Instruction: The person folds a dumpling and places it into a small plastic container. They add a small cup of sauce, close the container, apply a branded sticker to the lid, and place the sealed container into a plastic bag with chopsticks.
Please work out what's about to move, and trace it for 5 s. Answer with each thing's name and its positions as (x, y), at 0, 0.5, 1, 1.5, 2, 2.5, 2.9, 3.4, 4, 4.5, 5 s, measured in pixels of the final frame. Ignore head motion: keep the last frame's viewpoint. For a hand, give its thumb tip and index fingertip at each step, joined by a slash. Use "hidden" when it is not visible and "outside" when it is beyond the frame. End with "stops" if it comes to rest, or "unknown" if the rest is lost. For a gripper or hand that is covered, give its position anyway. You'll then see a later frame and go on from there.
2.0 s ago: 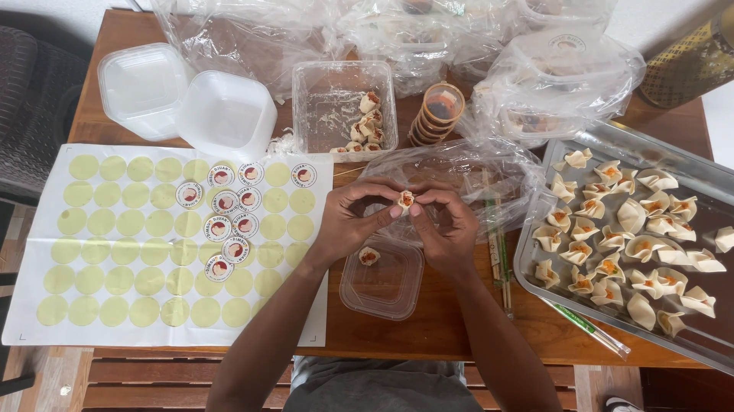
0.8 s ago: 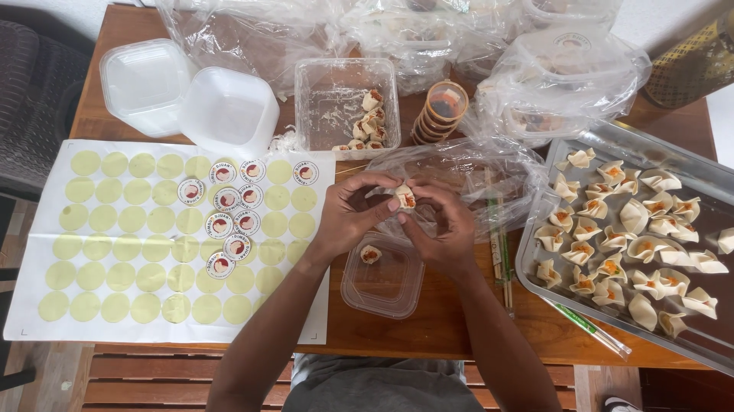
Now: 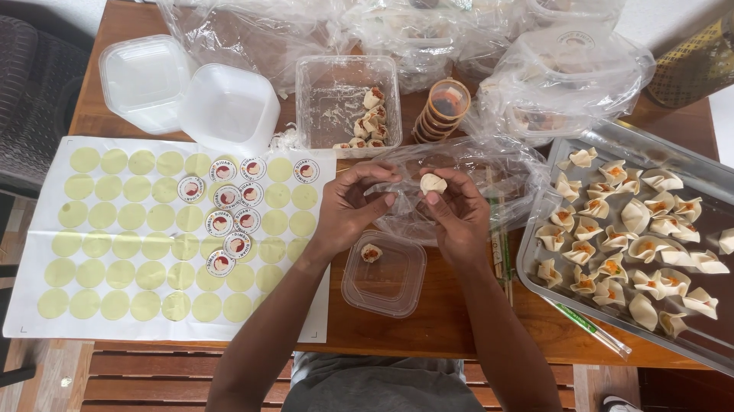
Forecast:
folded dumpling with orange filling: (432, 183) (422, 198) (398, 256) (395, 254) (395, 235) (395, 232) (397, 233) stops
folded dumpling with orange filling: (370, 253) (370, 253) (370, 253) (373, 254) (378, 236) stops
small clear plastic container: (384, 275) (384, 275) (385, 271) (391, 267) (394, 252) stops
small cup of dark sauce: (448, 100) (448, 100) (448, 100) (448, 100) (448, 100) (448, 100) (448, 100) (448, 100) (453, 93) (397, 190) (400, 207)
left hand: (393, 199)/(390, 178) (393, 189)/(386, 173) (391, 223)/(392, 214) (387, 227)/(394, 216) (387, 216)/(392, 205) (386, 215)/(390, 206) (388, 215)/(389, 205) (396, 217)/(386, 202) (388, 208)/(381, 197) (382, 185)/(386, 202) (396, 201)/(387, 216)
right hand: (429, 194)/(436, 172) (416, 208)/(423, 185) (394, 267)/(386, 253) (394, 263)/(389, 253) (397, 245)/(395, 238) (394, 244)/(393, 232) (388, 241)/(389, 220) (430, 129)/(444, 113) (434, 113)/(448, 105) (381, 210)/(393, 199) (408, 208)/(407, 189)

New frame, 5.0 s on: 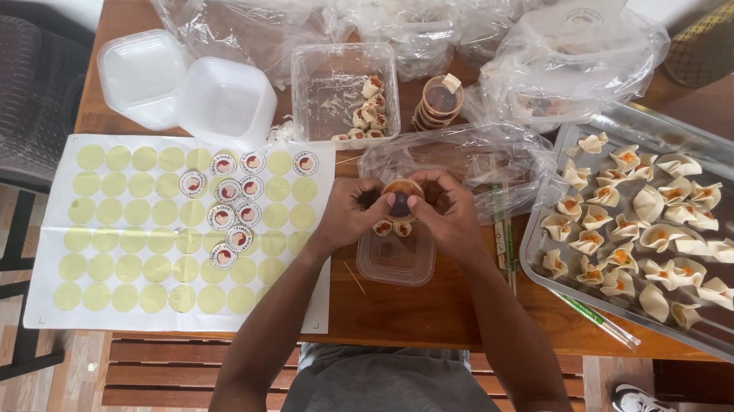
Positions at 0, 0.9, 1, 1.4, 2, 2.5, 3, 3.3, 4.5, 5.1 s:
small cup of dark sauce: (401, 199) (402, 192) (401, 192) (406, 203) (402, 203) (407, 205) (395, 250) stops
left hand: (395, 194)/(386, 209) (396, 199)/(390, 206) (395, 196)/(390, 206) (397, 201)/(389, 212) (395, 203)/(386, 217) (385, 188)/(387, 205) (392, 209)/(376, 205) (394, 209)/(376, 204) (148, 129)/(150, 108) (147, 113)/(148, 114)
right hand: (409, 200)/(407, 180) (408, 189)/(411, 177) (408, 190)/(413, 178) (413, 192)/(418, 170) (406, 195)/(407, 184) (410, 196)/(410, 182) (395, 243)/(397, 235) (397, 239)/(406, 239) (406, 209)/(397, 201) (407, 210)/(395, 201)

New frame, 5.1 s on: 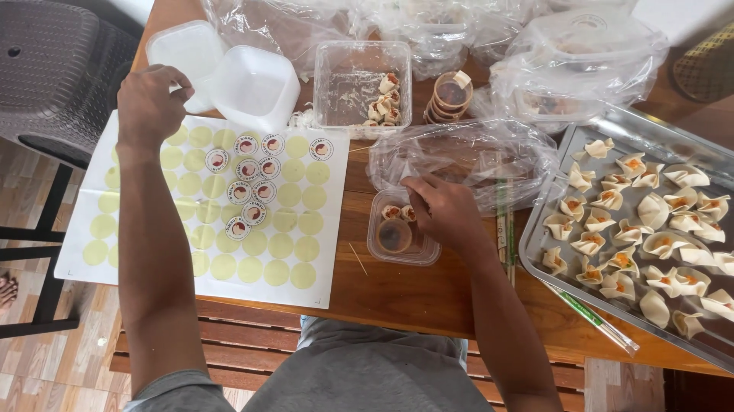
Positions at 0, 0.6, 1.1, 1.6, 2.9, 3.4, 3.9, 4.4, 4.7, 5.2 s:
small clear plastic container: (404, 228) (404, 226) (403, 225) (402, 224) (407, 223) (407, 223) (400, 210) stops
clear plastic lid: (186, 54) (185, 57) (179, 47) (184, 50) (460, 153) (419, 184) (396, 203) stops
left hand: (185, 89)/(186, 91) (158, 90)/(178, 91) (148, 84)/(167, 82) (144, 86)/(163, 81) (441, 187)/(438, 189) (390, 169)/(383, 162) (380, 169)/(372, 193) (382, 167)/(371, 187) (382, 167)/(375, 185) (377, 168)/(370, 179)
right hand: (414, 191)/(404, 182) (413, 190)/(403, 180) (413, 188)/(402, 179) (412, 189)/(401, 180) (429, 180)/(489, 119) (403, 241)/(420, 151) (392, 259)/(386, 183) (389, 255)/(385, 183) (387, 256)/(383, 182) (393, 239)/(398, 164)

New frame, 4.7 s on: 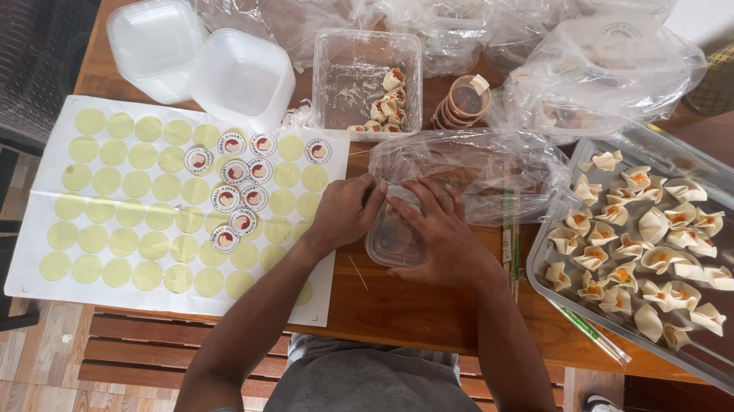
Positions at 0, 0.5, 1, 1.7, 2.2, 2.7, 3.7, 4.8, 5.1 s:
small clear plastic container: (403, 229) (405, 231) (413, 237) (413, 238) (412, 240) hidden hidden (405, 246) (405, 244)
clear plastic lid: (403, 228) (405, 228) (412, 235) (413, 236) (412, 237) hidden hidden (404, 243) (405, 241)
left hand: (385, 182)/(376, 200) (381, 183)/(371, 193) (420, 264)/(429, 217) (420, 268)/(432, 218) (421, 272)/(432, 216) (415, 277)/(426, 214) (416, 284)/(423, 216) (250, 182)/(271, 183) (174, 150)/(177, 172)
right hand: (389, 278)/(386, 198) (401, 271)/(406, 184) (507, 195)/(456, 145) (482, 192)/(435, 152) (457, 203)/(412, 161) (383, 237)/(385, 179) (385, 222)/(379, 193) (374, 233)/(381, 197) (372, 232)/(378, 197)

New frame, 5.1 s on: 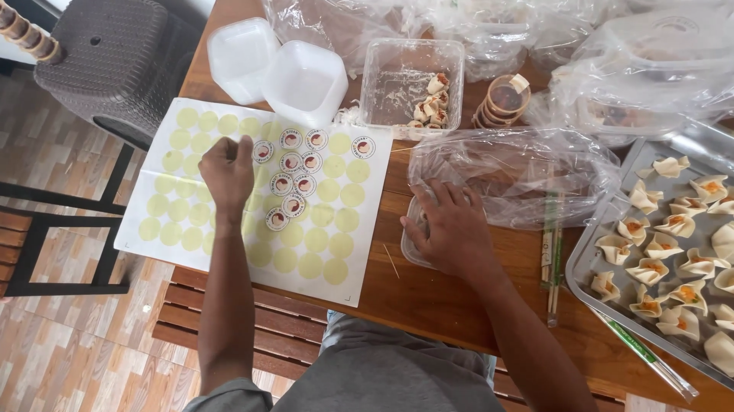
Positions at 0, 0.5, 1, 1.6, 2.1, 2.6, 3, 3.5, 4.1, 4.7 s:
round branded sticker: (263, 151) (260, 152) (317, 158) (447, 185) (437, 220) (435, 224) stops
left hand: (244, 140)/(244, 159) (261, 150)/(254, 145) (341, 150)/(336, 149) (449, 186)/(443, 179) (433, 239)/(446, 183) (432, 253)/(452, 201) (433, 253)/(451, 202) (442, 238)/(450, 202) (442, 236)/(438, 209) (433, 234)/(437, 222)
right hand: (404, 219)/(413, 189) (401, 215)/(411, 185) (400, 215)/(414, 183) (441, 201)/(462, 174) (442, 216)/(445, 210) (438, 218)/(440, 215) (440, 218)/(440, 218) (436, 219)/(438, 212) (439, 216)/(439, 209) (444, 229)/(443, 212)

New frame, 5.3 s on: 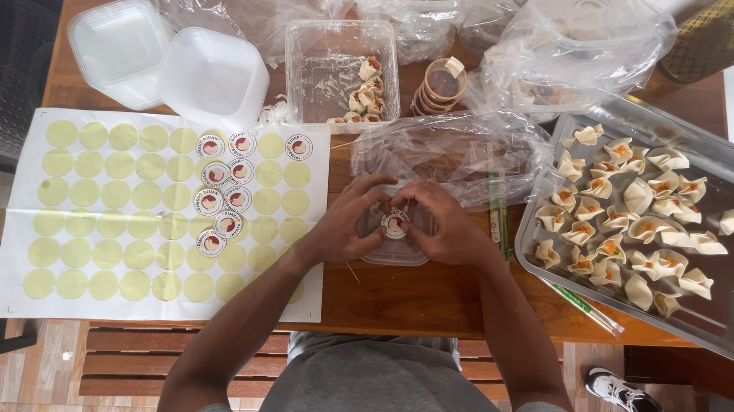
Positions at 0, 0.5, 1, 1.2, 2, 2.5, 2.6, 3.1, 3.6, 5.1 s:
right hand: (397, 226)/(392, 208) (402, 215)/(396, 206) (399, 216)/(395, 204) (392, 205)/(394, 200) (393, 233)/(393, 201) (400, 210)/(396, 202) (399, 210)/(395, 203) (407, 215)/(393, 204) (404, 228)/(392, 203) (393, 210)/(389, 196)

